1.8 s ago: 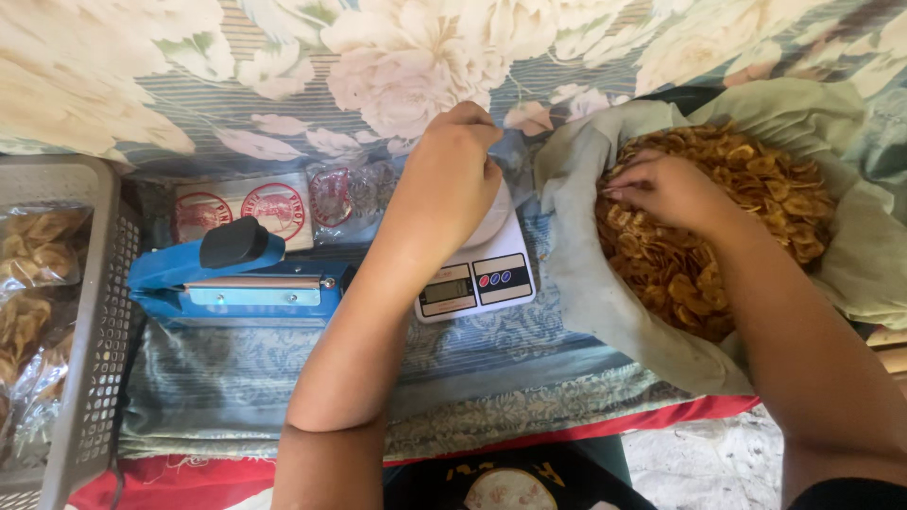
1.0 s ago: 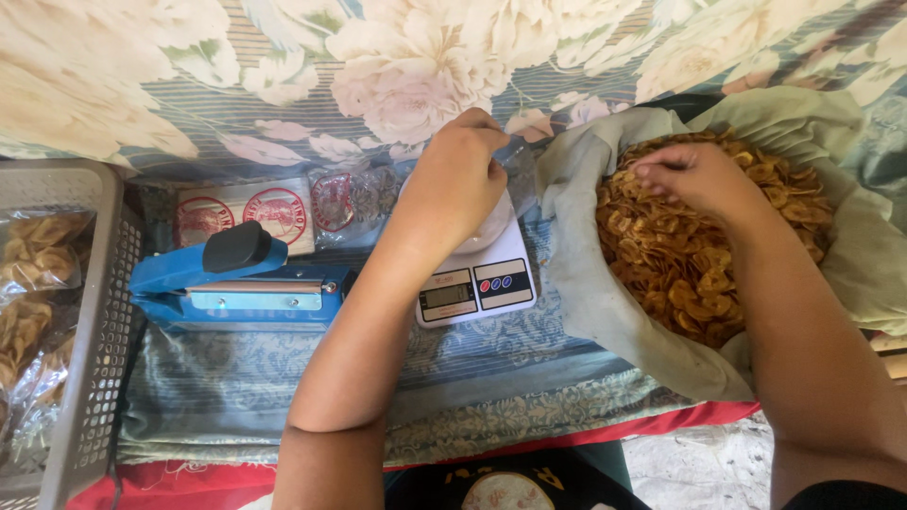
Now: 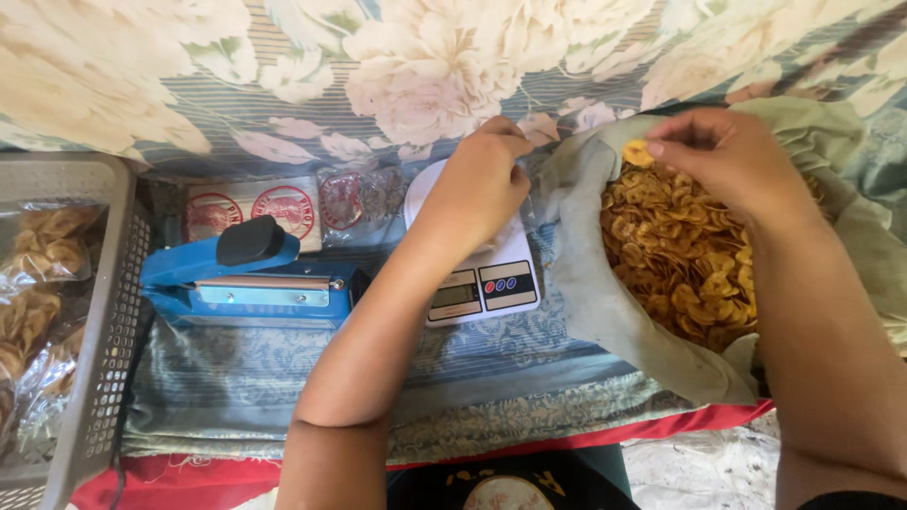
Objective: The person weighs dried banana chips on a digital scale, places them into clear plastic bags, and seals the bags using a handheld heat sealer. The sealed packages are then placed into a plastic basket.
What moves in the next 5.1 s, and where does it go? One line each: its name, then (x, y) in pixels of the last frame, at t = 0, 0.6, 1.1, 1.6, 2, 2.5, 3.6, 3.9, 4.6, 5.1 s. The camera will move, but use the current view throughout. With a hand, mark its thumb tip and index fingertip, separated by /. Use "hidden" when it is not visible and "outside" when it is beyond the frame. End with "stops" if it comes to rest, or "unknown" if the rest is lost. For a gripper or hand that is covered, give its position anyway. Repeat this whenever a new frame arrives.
clear plastic bag: (524, 195) (521, 184) (502, 178) (525, 190) (531, 189) (503, 179) (522, 187) stops
banana chip: (638, 153) (531, 167) hidden hidden hidden hidden hidden hidden hidden hidden
banana chip: hidden hidden hidden (651, 157) (537, 154) hidden hidden hidden hidden hidden
left hand: (516, 172)/(532, 147) (502, 150)/(516, 123) (481, 148)/(499, 120) (508, 162)/(526, 136) (521, 166)/(532, 146) (480, 143)/(499, 113) (507, 161)/(521, 131) (501, 158)/(518, 127) (498, 162)/(516, 131) (495, 158)/(510, 128)
right hand: (649, 149)/(645, 137) (542, 134)/(542, 124) (653, 196)/(652, 178) (653, 153)/(654, 145) (553, 140)/(550, 126) (633, 186)/(646, 171) (581, 142)/(592, 138) (586, 130)/(599, 121) (641, 130)/(639, 122) (568, 121)/(562, 109)

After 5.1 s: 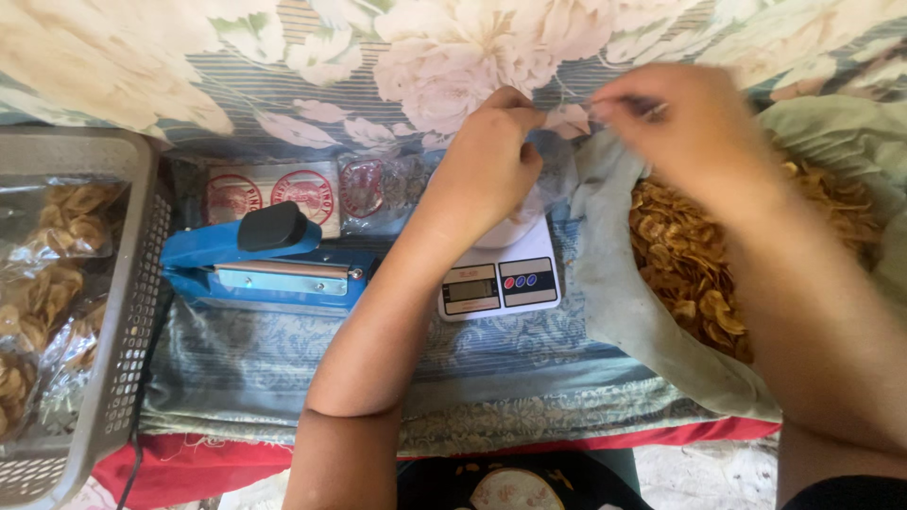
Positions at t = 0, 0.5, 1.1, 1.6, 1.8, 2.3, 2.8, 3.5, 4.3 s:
banana chip: hidden hidden hidden (669, 150) (591, 133) hidden hidden hidden hidden
right hand: (604, 113)/(598, 100) (700, 241)/(706, 208) (679, 198)/(678, 181) (684, 143)/(674, 130) (606, 124)/(596, 104) (648, 203)/(653, 191) (648, 216)/(657, 198) (640, 117)/(652, 109) (690, 238)/(668, 218)

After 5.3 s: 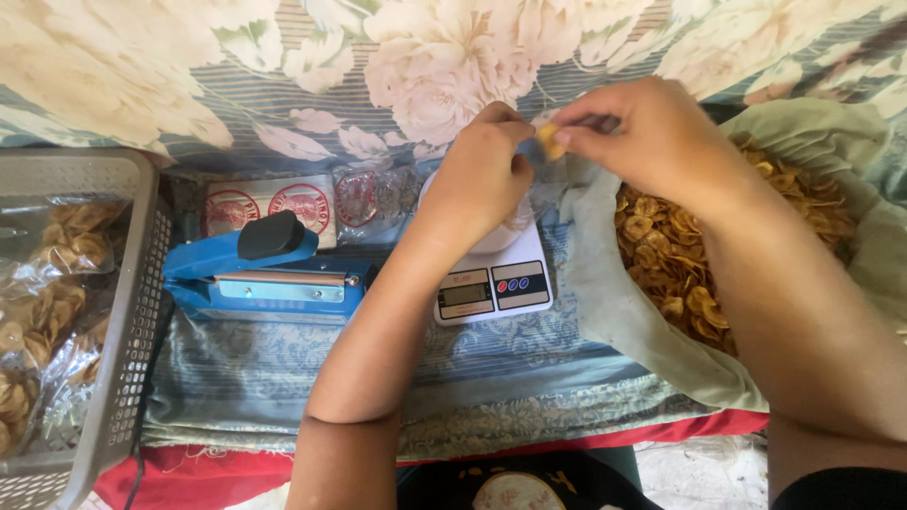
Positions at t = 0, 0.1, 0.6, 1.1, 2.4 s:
left hand: (518, 165)/(535, 141) (511, 161)/(526, 129) (506, 154)/(521, 123) (514, 159)/(527, 128) (517, 163)/(530, 134)
right hand: (562, 140)/(555, 121) (574, 133)/(569, 112) (651, 214)/(645, 204) (562, 130)/(554, 107) (560, 130)/(549, 109)

